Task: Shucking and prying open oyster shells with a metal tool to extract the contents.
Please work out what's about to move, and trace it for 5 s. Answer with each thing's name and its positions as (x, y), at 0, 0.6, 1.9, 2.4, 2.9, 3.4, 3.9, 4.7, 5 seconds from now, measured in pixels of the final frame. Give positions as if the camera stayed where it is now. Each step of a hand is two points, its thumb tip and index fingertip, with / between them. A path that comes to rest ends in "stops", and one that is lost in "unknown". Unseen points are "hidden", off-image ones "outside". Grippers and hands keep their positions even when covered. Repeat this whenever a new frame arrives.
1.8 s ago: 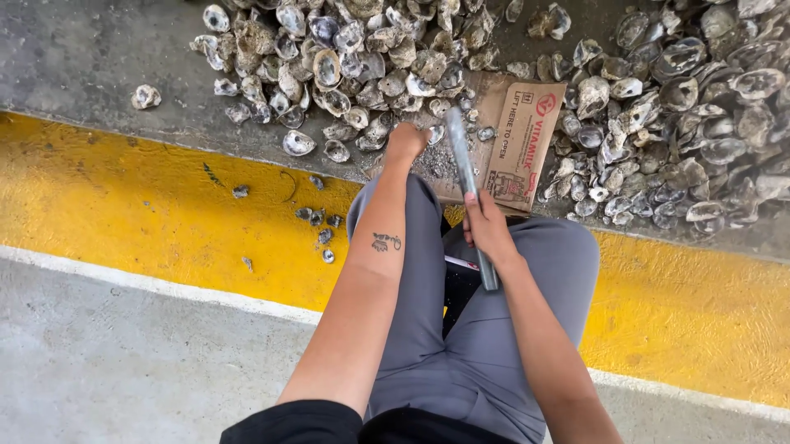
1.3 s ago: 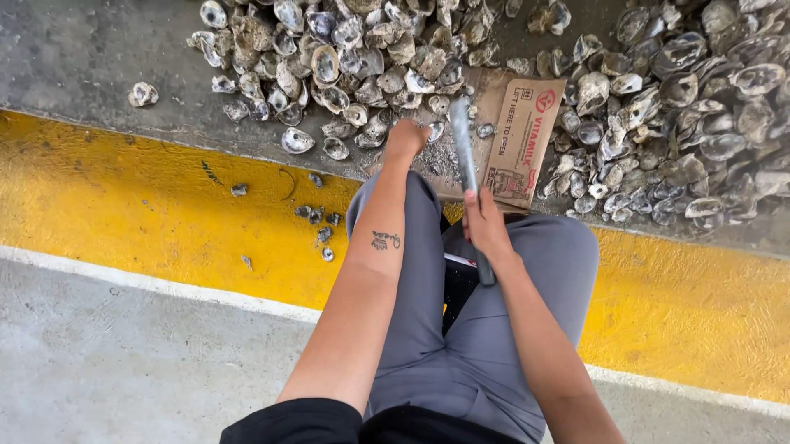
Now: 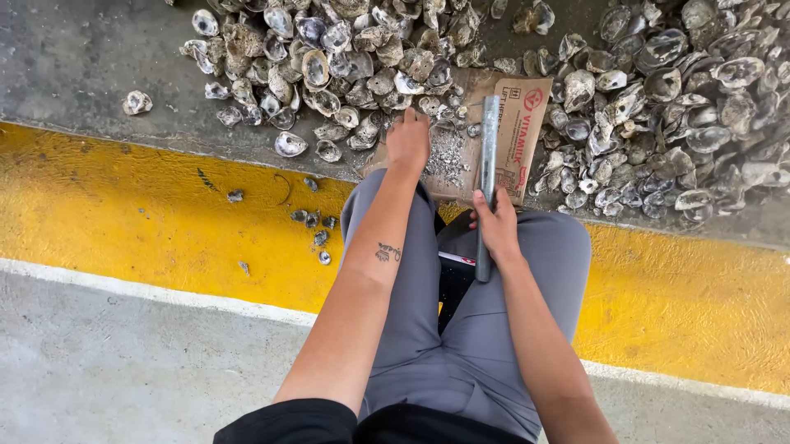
metal pipe tool with spike: (486, 189) (483, 197) (477, 198) (464, 196) (466, 195) (466, 199) (478, 183) stops
left hand: (419, 132)/(422, 123) (419, 139)/(422, 127) (413, 143)/(416, 137) (424, 139)/(415, 134) (426, 143)/(416, 143) stops
right hand: (476, 191)/(480, 194) (472, 197)/(475, 198) (467, 199)/(469, 196) (459, 200)/(462, 194) (462, 197)/(470, 187) (457, 200)/(470, 204) (465, 193)/(476, 185) (469, 189)/(474, 192) (464, 193)/(469, 200)

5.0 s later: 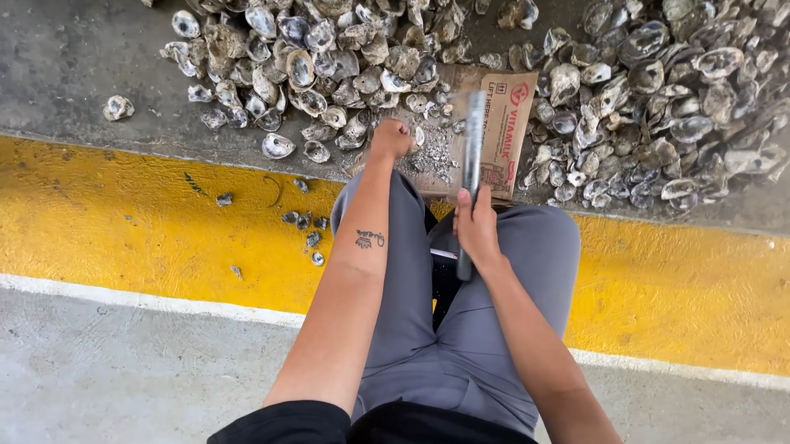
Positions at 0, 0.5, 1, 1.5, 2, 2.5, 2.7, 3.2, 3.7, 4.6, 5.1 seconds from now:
metal pipe tool with spike: (470, 186) (450, 205) (459, 203) (474, 185) (452, 205) (459, 204) (469, 191) (459, 204) (468, 184) (482, 187) (580, 87)
small white oyster shell: (418, 136) (416, 138) (416, 137) (418, 135) (416, 137) (417, 139) (418, 137) (416, 139) (415, 134) (376, 23) hidden
left hand: (412, 143)/(403, 142) (412, 143)/(403, 140) (411, 143)/(402, 142) (413, 142)/(406, 140) (410, 142)/(403, 142) (411, 145)/(401, 143) (415, 144)/(405, 142) (411, 143)/(404, 141) (410, 141)/(401, 141) (383, 44)/(367, 9) (424, 181)/(427, 170)
right hand: (456, 194)/(462, 200) (451, 197)/(461, 202) (447, 202)/(454, 203) (461, 190)/(464, 201) (451, 195)/(459, 204) (447, 200)/(456, 208) (462, 189)/(466, 199) (447, 202)/(458, 210) (456, 190)/(463, 202) (467, 184)/(472, 192) (553, 96)/(588, 90)

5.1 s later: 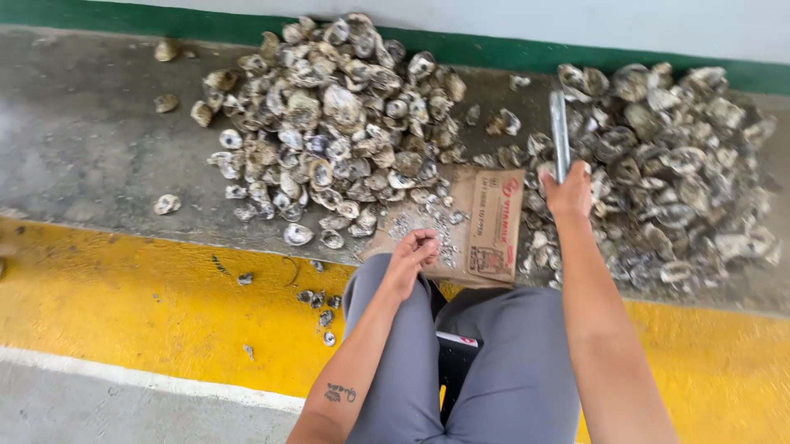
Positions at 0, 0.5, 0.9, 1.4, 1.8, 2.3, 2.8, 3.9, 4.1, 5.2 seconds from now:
metal pipe tool with spike: (563, 166) (549, 171) (479, 219) (480, 271) (496, 255) (466, 271) (468, 266) (464, 265) (470, 260) (522, 113)
large rough cream oyster shell: (547, 173) (521, 169) (450, 209) (393, 179) (419, 210) (423, 211) (425, 211) (423, 193) (433, 172) hidden
left hand: (432, 243)/(434, 235) (449, 237)/(443, 225) (463, 216)/(455, 204) (386, 183)/(377, 178) (418, 210)/(405, 198) (415, 221)/(416, 201) (415, 222)/(417, 201) (426, 211)/(417, 191) (429, 193)/(418, 173) (449, 226)/(439, 197)
right hand: (542, 174)/(570, 169) (529, 179)/(548, 171) (463, 236)/(480, 221) (460, 268)/(466, 265) (488, 243)/(484, 248) (453, 268)/(463, 258) (460, 265)/(475, 250) (452, 270)/(466, 251) (456, 270)/(474, 251) (513, 121)/(529, 108)

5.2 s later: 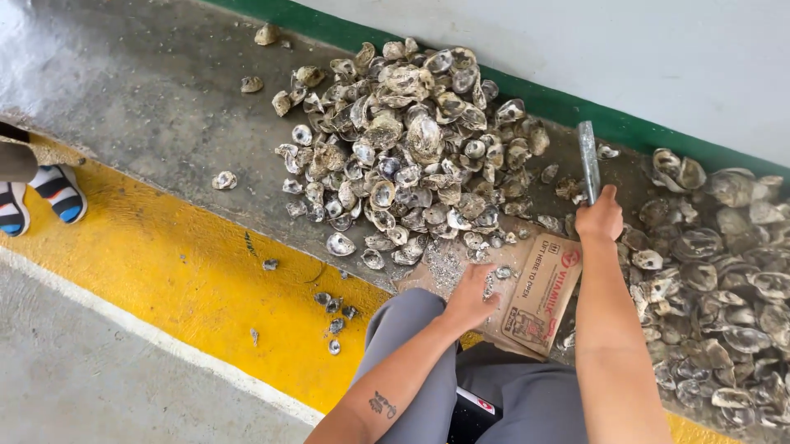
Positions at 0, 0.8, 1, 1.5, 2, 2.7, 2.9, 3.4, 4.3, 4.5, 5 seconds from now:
metal pipe tool with spike: (594, 197) (583, 216) (579, 237) (541, 333) (531, 355) (519, 354) (518, 353) (514, 349) (505, 347) stops
brown and white oyster shell: (578, 192) (562, 235) (558, 245) (485, 297) (480, 272) (483, 271) (485, 273) (486, 280) stops
left hand: (498, 297)/(493, 264) (496, 302)/(494, 286) (496, 303)/(493, 273) (485, 280)/(486, 278) (479, 270)/(470, 262) (464, 268)/(472, 247) (471, 265)/(471, 255) (476, 286)/(475, 257) (489, 294)/(473, 268) (497, 296)/(468, 263) (481, 290)/(476, 266)
right hand: (582, 203)/(602, 194) (572, 215)/(589, 212) (562, 235)/(577, 235) (519, 327)/(529, 324) (519, 339)/(527, 336) (506, 343)/(522, 328) (505, 343)/(522, 328) (500, 345)/(522, 323) (493, 344)/(517, 322) stops

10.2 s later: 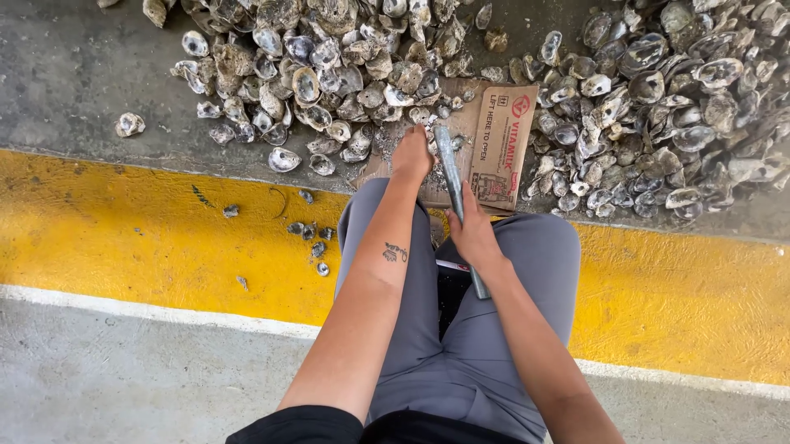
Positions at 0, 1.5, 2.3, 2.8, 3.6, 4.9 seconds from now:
metal pipe tool with spike: (462, 211) (468, 202) (481, 207) (486, 206) (619, 161) (512, 165)
brown and white oyster shell: (433, 148) (437, 146) (438, 146) (444, 129) hidden hidden
left hand: (428, 159)/(421, 136) (433, 160)/(423, 136) (446, 162)/(421, 128) (427, 123)/(449, 128) (429, 143)/(426, 135) (474, 182)/(477, 157)
right hand: (452, 212)/(470, 180) (455, 208)/(476, 176) (467, 207)/(490, 181) (474, 200)/(491, 180) (591, 149)/(628, 144) (494, 160)/(495, 160)

